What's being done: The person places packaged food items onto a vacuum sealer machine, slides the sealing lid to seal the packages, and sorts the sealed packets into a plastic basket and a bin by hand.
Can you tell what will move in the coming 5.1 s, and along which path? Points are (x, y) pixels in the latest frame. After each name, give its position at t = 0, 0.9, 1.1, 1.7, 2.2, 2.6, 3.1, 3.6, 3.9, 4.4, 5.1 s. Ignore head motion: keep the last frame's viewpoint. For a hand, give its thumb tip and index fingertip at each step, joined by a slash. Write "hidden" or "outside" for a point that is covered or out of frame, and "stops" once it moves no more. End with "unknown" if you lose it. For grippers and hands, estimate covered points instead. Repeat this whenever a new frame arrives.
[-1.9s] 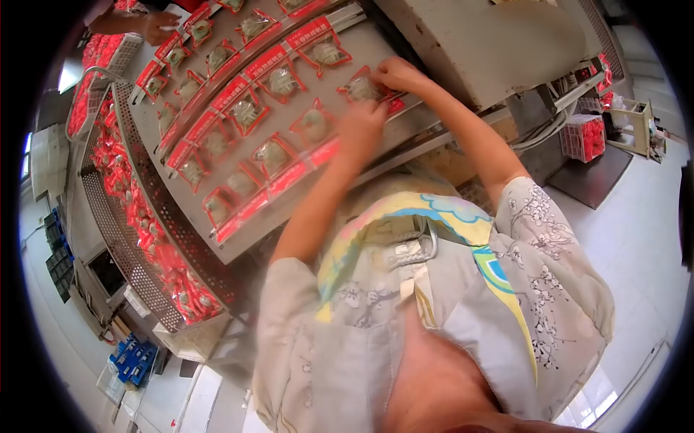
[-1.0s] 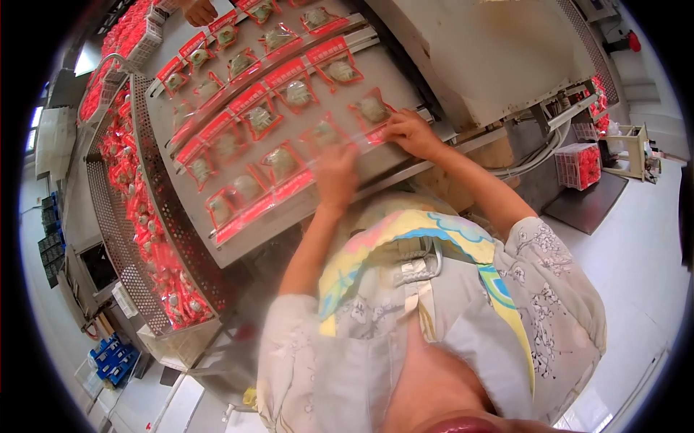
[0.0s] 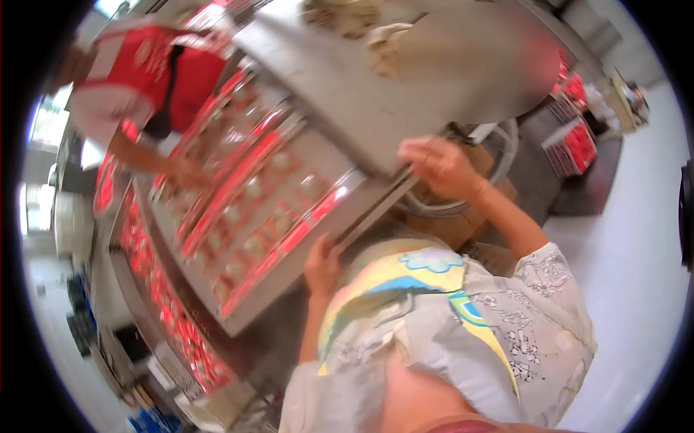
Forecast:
steel vacuum sealer lid: (390, 81) (391, 56) (391, 61) (354, 59) (264, 155) (235, 194) (253, 198) (256, 184) (227, 160) stops
bunch of sealed red egg packets: hidden hidden hidden hidden hidden hidden (444, 87) (444, 87) (444, 87) (456, 78) (459, 81)
left hand: (334, 248)/(326, 236) (380, 254)/(370, 243) (371, 238)/(362, 226) (503, 170)/(495, 148) (353, 305)/(342, 303) (280, 333)/(272, 334) (283, 322)/(279, 321) (347, 278)/(306, 268) (452, 132)/(426, 114) (444, 87)/(416, 76) (452, 68)/(446, 71)
right hand: (417, 167)/(405, 154) (523, 78)/(525, 78) (524, 78)/(523, 77) (535, 84)/(532, 76) (486, 171)/(481, 164) (358, 270)/(355, 264) (355, 266)/(353, 262) (385, 281)/(367, 267) (492, 158)/(484, 120) (476, 72)/(475, 50) (465, 56)/(451, 72)

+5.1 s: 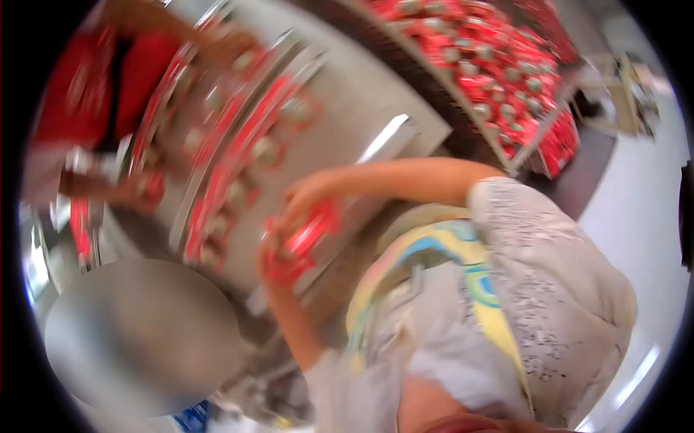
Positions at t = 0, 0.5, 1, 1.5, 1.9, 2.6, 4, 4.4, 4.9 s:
bunch of sealed red egg packets: (298, 238) (488, 66) (559, 59) (551, 40) (550, 30) hidden hidden hidden hidden
bunch of sealed red egg packets: (239, 189) (239, 189) (239, 189) (239, 189) (239, 189) (238, 189) (284, 141) (525, 41) (543, 50)
left hand: (277, 238)/(279, 221) (474, 49)/(463, 46) (563, 73)/(551, 50) (556, 55)/(541, 34) (548, 53)/(539, 41) (221, 235)/(194, 259) (280, 151)/(285, 131) (517, 16)/(516, 21) (545, 51)/(540, 30)
right hand: (286, 229)/(288, 215) (508, 41)/(481, 42) (550, 54)/(559, 56) (556, 56)/(556, 55) (546, 44)/(550, 38) (326, 136)/(302, 98) (314, 136)/(303, 129) (560, 49)/(552, 44) (555, 62)/(556, 53)

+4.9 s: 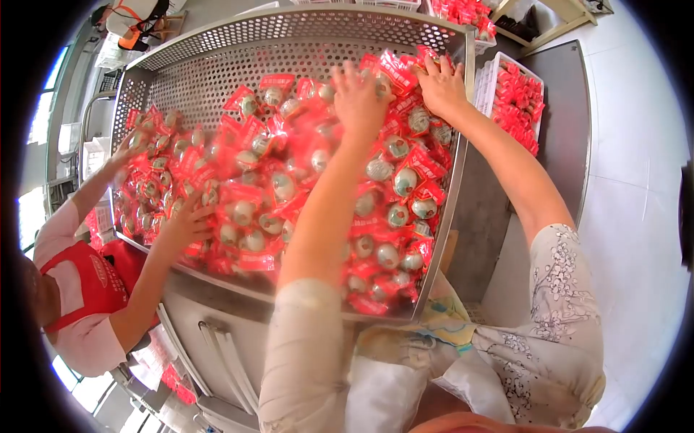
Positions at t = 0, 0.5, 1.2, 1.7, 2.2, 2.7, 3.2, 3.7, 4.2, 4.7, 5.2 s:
bunch of sealed red egg packets: (396, 81) (366, 99) hidden hidden hidden hidden hidden hidden hidden hidden hidden
bunch of unsealed red egg packets: hidden hidden hidden (473, 419) (473, 419) (463, 410) (461, 412) (462, 405) (460, 415) (461, 413) (463, 419)
bunch of unsealed red egg packets: hidden hidden hidden hidden (465, 430) (456, 418) (466, 424) (473, 417) (462, 417) (464, 411) (464, 405)
left hand: (392, 95)/(361, 70) (398, 163)/(376, 138) (369, 382)/(358, 377) (408, 401)/(399, 403) (462, 421)/(468, 417) (453, 412)/(475, 408) (451, 415)/(474, 408) (451, 411)/(461, 408) (457, 417)/(460, 416) (457, 415)/(461, 413) (458, 421)/(462, 420)
right hand: (423, 84)/(416, 65) (379, 127)/(371, 99) (404, 354)/(405, 347) (421, 402)/(424, 393) (469, 424)/(472, 421) (441, 413)/(446, 410) (464, 419)/(469, 415) (477, 408)/(480, 408) (461, 415)/(461, 413) (469, 410)/(466, 408) (468, 405)/(467, 406)

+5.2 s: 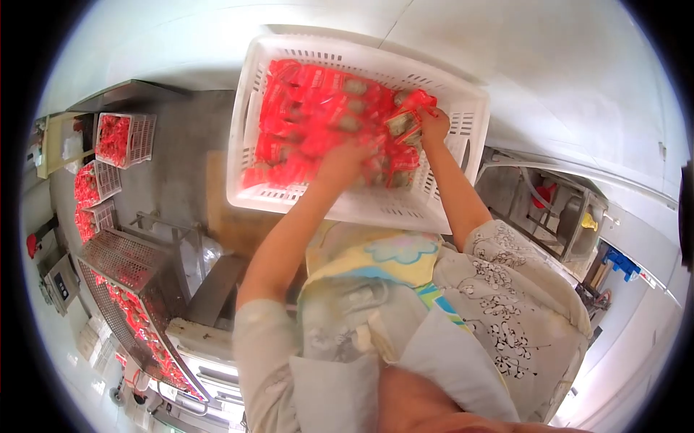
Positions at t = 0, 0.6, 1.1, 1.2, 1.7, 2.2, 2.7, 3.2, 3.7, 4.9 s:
bunch of unsealed red egg packets: (363, 154) (348, 151) (307, 165) (301, 164) (277, 180) (193, 316) (252, 401) (247, 390) (253, 385) (245, 384)
bunch of unsealed red egg packets: (409, 119) (393, 119) (366, 118) (365, 114) (388, 122) (194, 224) (207, 382) (227, 382) (221, 379) (221, 379)
left hand: (369, 164)/(369, 155) (336, 171)/(334, 158) (300, 197)/(298, 184) (300, 196)/(298, 184) (267, 212)/(262, 205) (202, 340)/(193, 342) (248, 411)/(247, 414) (243, 399)/(242, 404) (253, 395)/(278, 402) (290, 408)/(292, 402)
right hand: (419, 107)/(427, 108) (376, 108)/(380, 102) (334, 125)/(336, 79) (331, 117)/(332, 79) (385, 110)/(392, 101) (179, 241)/(167, 241) (207, 397)/(204, 401) (228, 397)/(228, 402) (192, 383)/(188, 380) (281, 402)/(280, 398)

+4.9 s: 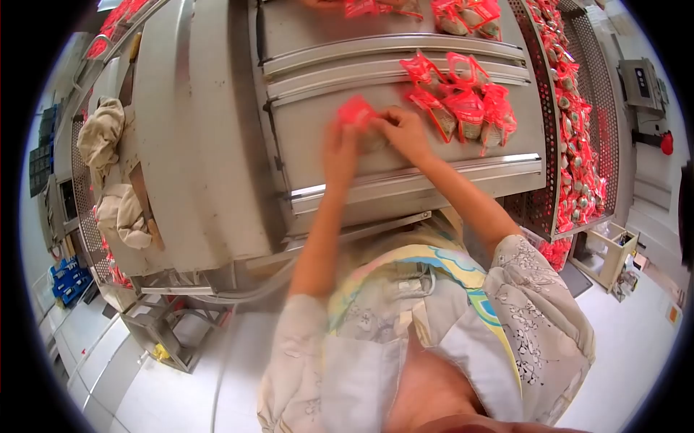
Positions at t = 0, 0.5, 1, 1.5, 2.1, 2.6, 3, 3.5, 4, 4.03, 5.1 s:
red and clear egg packet: (361, 122) (334, 118) (323, 109) (312, 103) (318, 102) stops
red and clear egg packet: hidden hidden hidden hidden (435, 115) (386, 120) (375, 114) (381, 116) (375, 98) (376, 97) (367, 94)
left hand: (351, 123)/(347, 116) (313, 121)/(316, 120) (298, 107)/(302, 112) (291, 107)/(281, 109) (434, 112)/(428, 112) (378, 119)/(379, 123) (358, 111)/(356, 114) (362, 118)/(363, 120) (385, 109)/(356, 93) (386, 112)/(364, 93) (403, 139)/(398, 135)
right hand: (372, 122)/(372, 119) (345, 106)/(345, 113) (333, 92)/(339, 103) (321, 75)/(326, 67) (433, 156)/(444, 160) (405, 117)/(404, 114) (389, 97)/(394, 100) (386, 95)/(393, 103) (394, 91)/(394, 97) (394, 91)/(395, 95) (422, 94)/(423, 88)

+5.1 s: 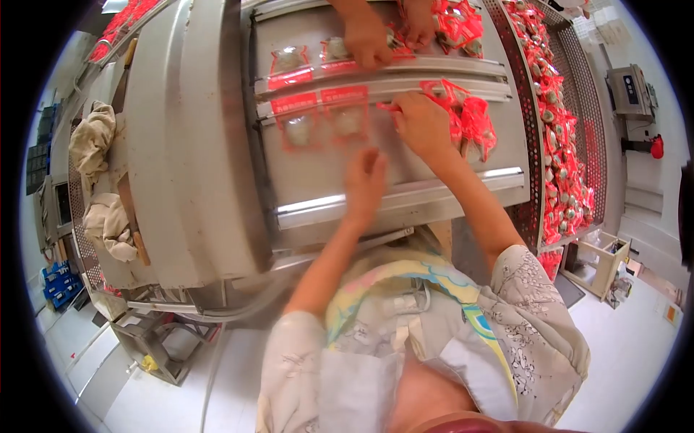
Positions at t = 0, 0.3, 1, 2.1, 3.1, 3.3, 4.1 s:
red and clear egg packet: (399, 114) (388, 167) (364, 195) (314, 187) stops
red and clear egg packet: hidden hidden hidden hidden (438, 130) (409, 173) (389, 187)
left hand: (381, 158)/(376, 154) (369, 158)/(367, 164) (357, 202)/(355, 200) (301, 202)/(289, 192) (356, 210)/(348, 201) (374, 172)/(371, 170) (387, 194)/(383, 187)
right hand: (398, 114)/(399, 107) (397, 180)/(395, 170) (373, 192)/(375, 202) (330, 196)/(338, 191) (441, 136)/(445, 134) (415, 188)/(414, 182) (397, 189)/(399, 197)

